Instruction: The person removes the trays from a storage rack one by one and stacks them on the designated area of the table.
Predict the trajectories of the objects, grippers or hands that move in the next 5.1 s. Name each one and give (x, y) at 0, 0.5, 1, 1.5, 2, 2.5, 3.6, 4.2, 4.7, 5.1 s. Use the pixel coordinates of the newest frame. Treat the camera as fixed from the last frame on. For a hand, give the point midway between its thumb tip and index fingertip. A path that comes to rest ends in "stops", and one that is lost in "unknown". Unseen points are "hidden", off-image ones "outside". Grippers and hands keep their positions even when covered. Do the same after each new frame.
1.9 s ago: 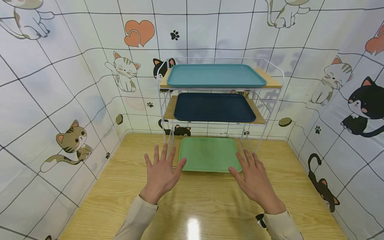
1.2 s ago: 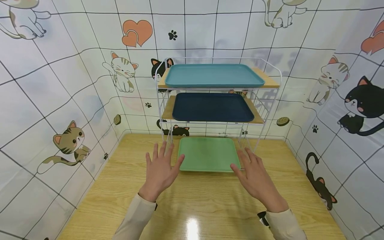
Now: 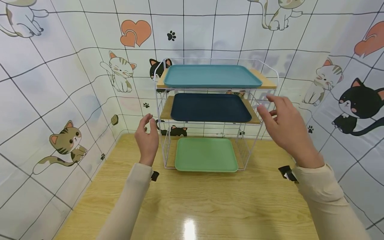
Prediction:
light teal tray: (212, 76) (212, 76) (212, 76) (211, 76) (211, 76) (211, 77) (219, 76) (222, 77) (222, 82) (224, 93)
left hand: (154, 116) (157, 114) (162, 113) stops
right hand: (265, 100) (268, 63) (261, 64) (253, 71) (257, 75) (258, 76) (270, 77) (277, 81) (283, 89) (288, 101)

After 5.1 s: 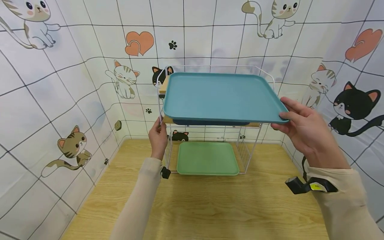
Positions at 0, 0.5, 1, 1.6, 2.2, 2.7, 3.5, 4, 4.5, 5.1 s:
light teal tray: (222, 97) (225, 110) (225, 125) (227, 141) (228, 156) (227, 166) (221, 180) (219, 186) (217, 191) (216, 196)
right hand: (282, 103) (288, 118) (289, 132) (288, 150) (285, 165) (282, 177) (269, 189) (263, 197) (261, 203) (258, 207)

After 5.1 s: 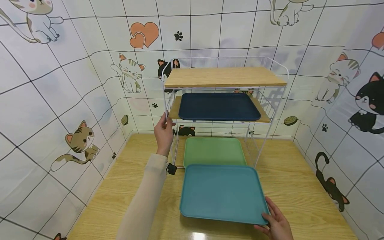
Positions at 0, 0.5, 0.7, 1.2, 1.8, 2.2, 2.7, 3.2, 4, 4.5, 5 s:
light teal tray: (223, 193) (222, 197) (221, 199) (221, 204) stops
right hand: (267, 206) (266, 211) (266, 215) (264, 219) (264, 221) (264, 221) (263, 218) (265, 202) (274, 169) (276, 145) (275, 125)

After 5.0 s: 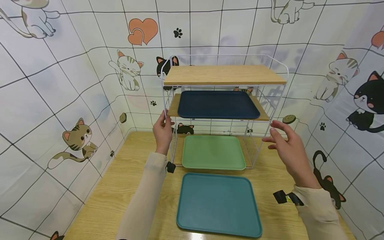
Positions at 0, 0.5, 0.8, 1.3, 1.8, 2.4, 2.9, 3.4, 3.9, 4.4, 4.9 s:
right hand: (274, 124) (269, 113) (264, 108) (259, 106) (258, 107) (259, 108) (259, 110) (261, 111) (263, 112) (265, 113) (269, 116)

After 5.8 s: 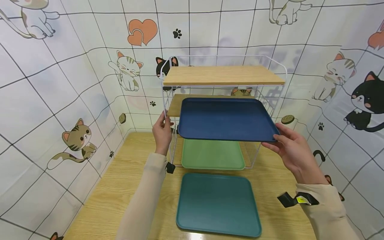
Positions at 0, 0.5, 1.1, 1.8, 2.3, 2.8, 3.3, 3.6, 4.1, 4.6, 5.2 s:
dark navy tray: (226, 118) (227, 125) (228, 135) (231, 150) (232, 160) (231, 169) (229, 179) (226, 185) (223, 191) (222, 195) (221, 198)
right hand: (278, 127) (280, 135) (282, 147) (286, 164) (286, 176) (283, 185) (280, 197) (276, 202) (270, 208) (269, 212) (266, 216)

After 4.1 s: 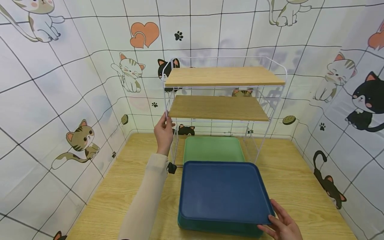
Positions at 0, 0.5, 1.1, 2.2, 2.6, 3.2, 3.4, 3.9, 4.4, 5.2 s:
dark navy tray: (224, 191) (223, 195) (223, 198) (222, 202) stops
right hand: (271, 208) (270, 212) (267, 216) (261, 216) (265, 219) (264, 221) (263, 220) (265, 208) (266, 185) (259, 159)

